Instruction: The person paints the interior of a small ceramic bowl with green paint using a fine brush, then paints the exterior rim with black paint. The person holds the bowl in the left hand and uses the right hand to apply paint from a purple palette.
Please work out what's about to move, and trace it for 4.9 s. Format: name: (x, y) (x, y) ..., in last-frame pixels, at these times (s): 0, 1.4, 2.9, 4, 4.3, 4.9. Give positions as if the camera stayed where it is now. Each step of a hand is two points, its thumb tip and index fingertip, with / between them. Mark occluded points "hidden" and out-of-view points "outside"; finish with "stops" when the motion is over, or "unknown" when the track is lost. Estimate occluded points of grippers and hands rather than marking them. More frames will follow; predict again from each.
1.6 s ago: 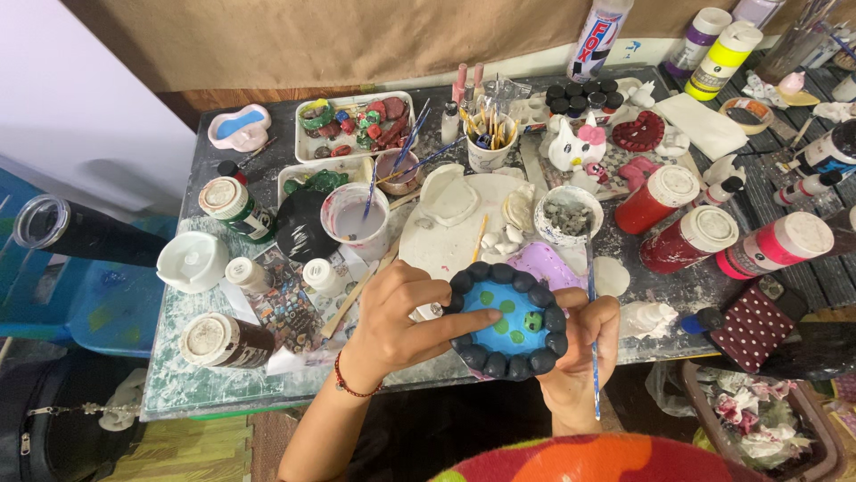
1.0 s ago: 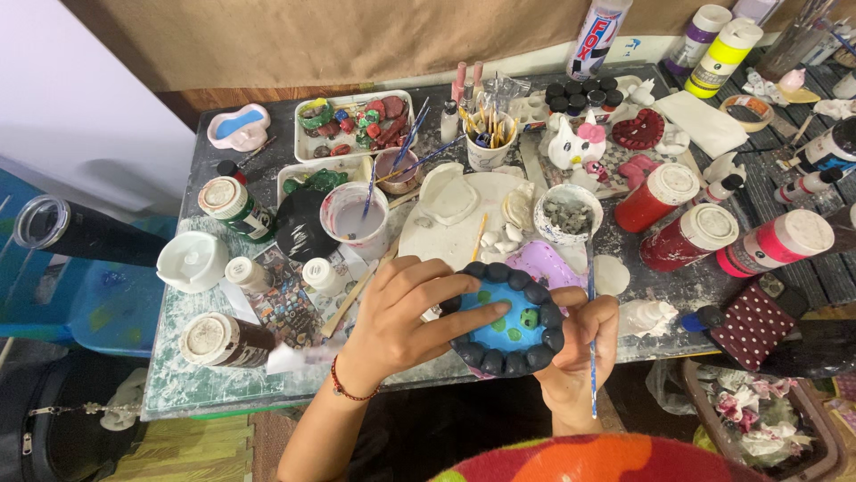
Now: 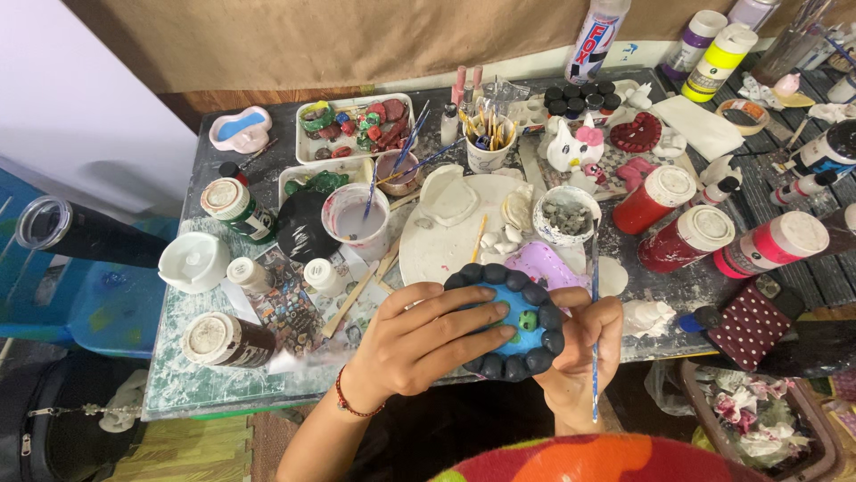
small black-rimmed ceramic bowl: (503, 323) (500, 329) (491, 329) (447, 308) (456, 298) (501, 281)
fine blue paintbrush: (595, 328) (603, 329) (595, 340) (641, 370) (610, 357) (612, 352)
left hand: (479, 343)/(504, 323) (468, 353)/(479, 346) (469, 352)/(484, 332) (452, 323)/(448, 300) (459, 310)/(459, 293) (498, 290)/(504, 276)
right hand: (529, 358)/(580, 330) (517, 367)/(586, 342) (515, 372)/(578, 350) (630, 331)/(613, 315) (588, 335)/(598, 324) (596, 346)/(610, 340)

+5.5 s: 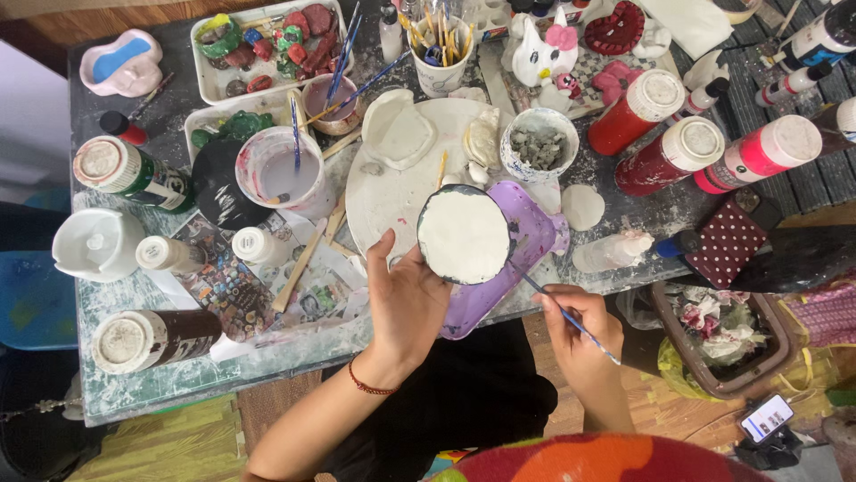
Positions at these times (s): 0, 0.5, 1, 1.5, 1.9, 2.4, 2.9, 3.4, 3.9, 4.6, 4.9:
small black-rimmed ceramic bowl: (464, 234) (453, 233) (477, 255) (479, 256) (479, 255) (479, 252) (481, 252) (481, 247) (479, 249) (472, 250) (444, 238)
fine blue paintbrush: (562, 311) (585, 291) (567, 330) (552, 319) (549, 316) (566, 336) (559, 314) (552, 315) (548, 330) (635, 338) (616, 312)
left hand: (385, 236)/(457, 225) (376, 244)/(447, 226) (397, 266)/(464, 245) (400, 265)/(463, 245) (403, 266)/(462, 239) (405, 267)/(463, 238) (404, 267)/(464, 236) (404, 262)/(461, 236) (403, 265)/(466, 239) (397, 263)/(463, 241) (371, 263)/(438, 233)
right hand: (545, 298)/(561, 296) (583, 283)/(583, 294) (549, 315)/(577, 308) (537, 306)/(565, 302) (532, 301)/(555, 300) (543, 303)/(563, 304) (534, 297)/(567, 295) (526, 293)/(557, 290) (522, 300)/(540, 298) (607, 307)/(622, 298) (589, 284)/(608, 281)

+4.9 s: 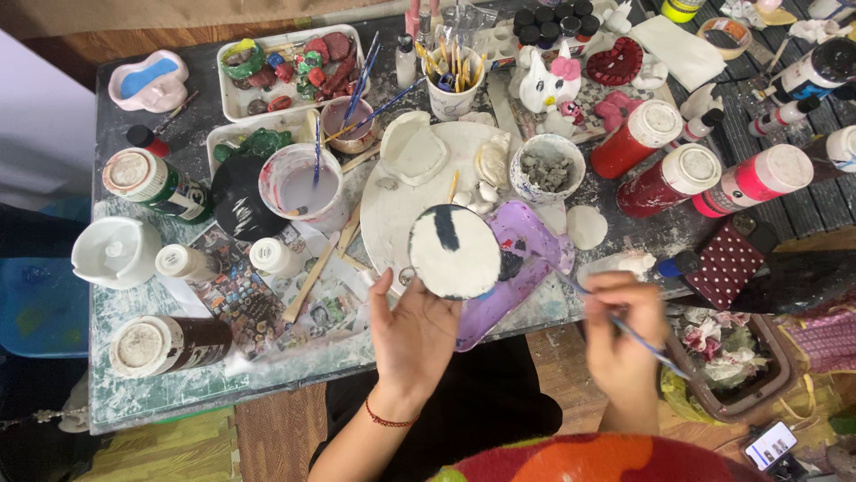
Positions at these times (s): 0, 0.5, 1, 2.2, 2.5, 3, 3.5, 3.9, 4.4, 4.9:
small black-rimmed ceramic bowl: (455, 250) (450, 252) (452, 252) (479, 262) (480, 262) (485, 264) (484, 261) stops
fine blue paintbrush: (619, 324) (562, 320) (553, 319) (546, 335) (553, 339) (523, 328) (554, 289) (559, 300) (550, 312) (527, 318)
left hand: (384, 272)/(448, 245) (379, 271)/(443, 246) (385, 271)/(447, 247) (409, 278)/(465, 249) stops
right hand: (593, 297)/(611, 294) (541, 307)/(558, 304) (536, 309)/(550, 303) (524, 311)/(543, 311) (521, 306)/(540, 307) (503, 305)/(518, 303) (534, 276)/(551, 271) (533, 279)/(554, 278) (525, 286)/(547, 287) (505, 298)/(522, 288)

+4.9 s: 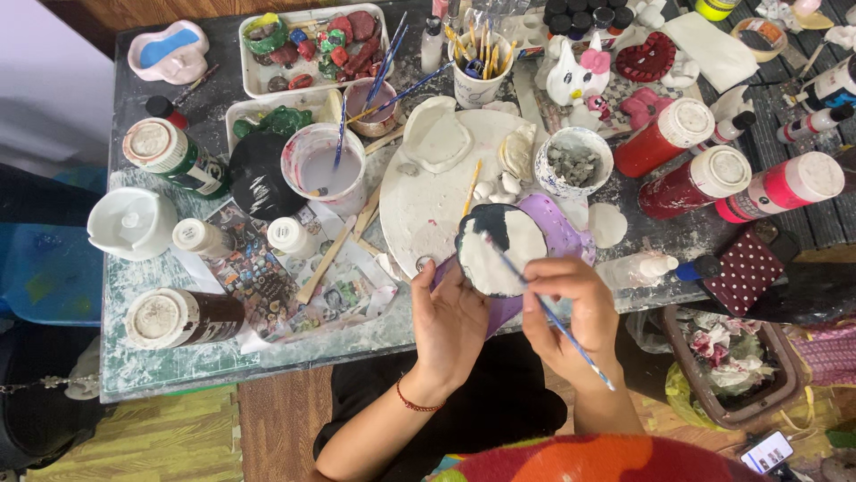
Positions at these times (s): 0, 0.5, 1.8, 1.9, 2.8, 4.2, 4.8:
small black-rimmed ceramic bowl: (500, 250) (502, 249) (458, 231) (461, 232) (462, 234) (331, 184) (352, 195)
fine blue paintbrush: (548, 312) (539, 312) (601, 307) (603, 303) (590, 313) (429, 159) (405, 169)
left hand: (427, 263)/(490, 240) (426, 263)/(491, 243) (386, 253)/(448, 225) (387, 254)/(450, 226) (388, 255)/(451, 233) (269, 232)/(322, 184) (285, 243)/(335, 195)
right hand: (527, 291)/(546, 282) (518, 292)/(536, 286) (576, 295)/(587, 297) (574, 291)/(586, 292) (568, 297)/(577, 294) (416, 155)/(417, 151) (380, 178)/(389, 166)

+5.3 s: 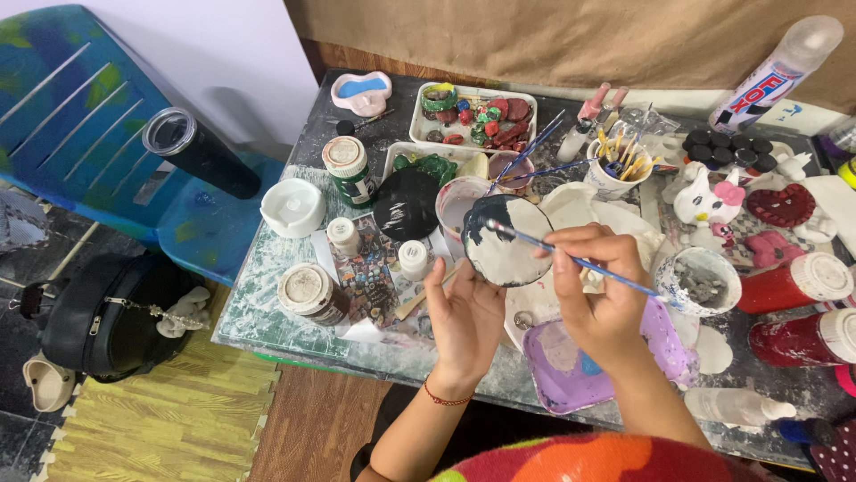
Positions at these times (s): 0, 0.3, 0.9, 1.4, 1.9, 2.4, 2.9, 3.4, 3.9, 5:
small black-rimmed ceramic bowl: (508, 241) (513, 239) (526, 244) (531, 246) stops
fine blue paintbrush: (578, 260) (585, 273) (591, 272) (608, 254) (624, 254) (583, 300) (587, 310) (595, 295) (596, 292) (628, 244)
left hand: (436, 261)/(493, 238) (441, 262)/(497, 240) (452, 262)/(512, 242) (456, 264)/(517, 243) stops
right hand: (554, 252)/(571, 249) (548, 259)/(564, 256) (566, 261)/(581, 261) (579, 247)/(592, 252) (590, 243)/(605, 247) (555, 280)/(572, 276) (552, 286)/(568, 283) (570, 273)/(581, 271) (576, 276)/(593, 275) (601, 233)/(613, 239)

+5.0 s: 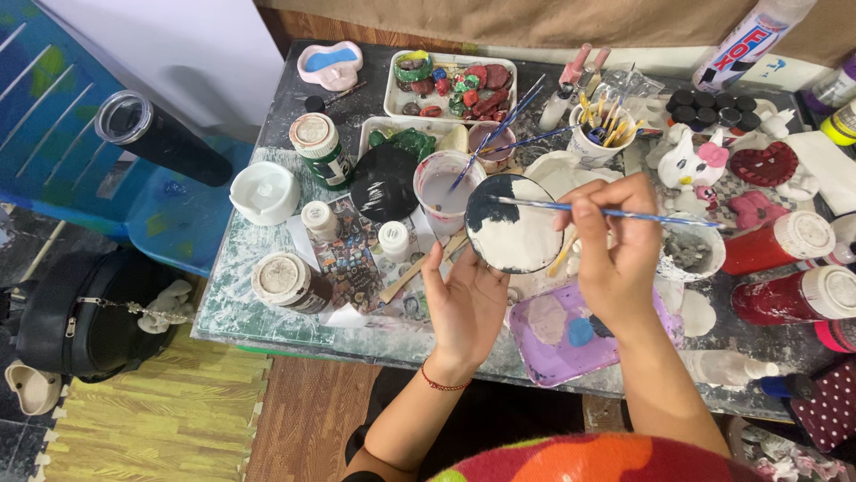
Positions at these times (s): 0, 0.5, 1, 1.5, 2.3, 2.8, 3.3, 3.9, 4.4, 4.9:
small black-rimmed ceramic bowl: (515, 224) (513, 225) (521, 228) (529, 235) (582, 250) (587, 250) (584, 249) (582, 247) (582, 247) (598, 260)
fine blue paintbrush: (609, 212) (604, 221) (661, 229) (689, 349) (686, 407) (682, 397) (686, 396) (681, 394) (680, 395) (636, 373)
left hand: (432, 246)/(500, 222) (431, 246)/(499, 221) (438, 246)/(503, 227) (458, 248)/(514, 232) (510, 255)/(566, 246) (515, 253)/(572, 248) (515, 252)/(570, 244) (512, 252)/(567, 245) (511, 250)/(565, 243) (521, 267)/(579, 258)
right hand: (581, 202)/(593, 207) (576, 209)/(591, 210) (631, 208)/(647, 214) (693, 346)/(704, 351) (663, 375)/(672, 380) (660, 382)/(670, 384) (656, 368)/(663, 370) (657, 366)/(663, 371) (663, 375)/(668, 374) (618, 351)/(638, 350)

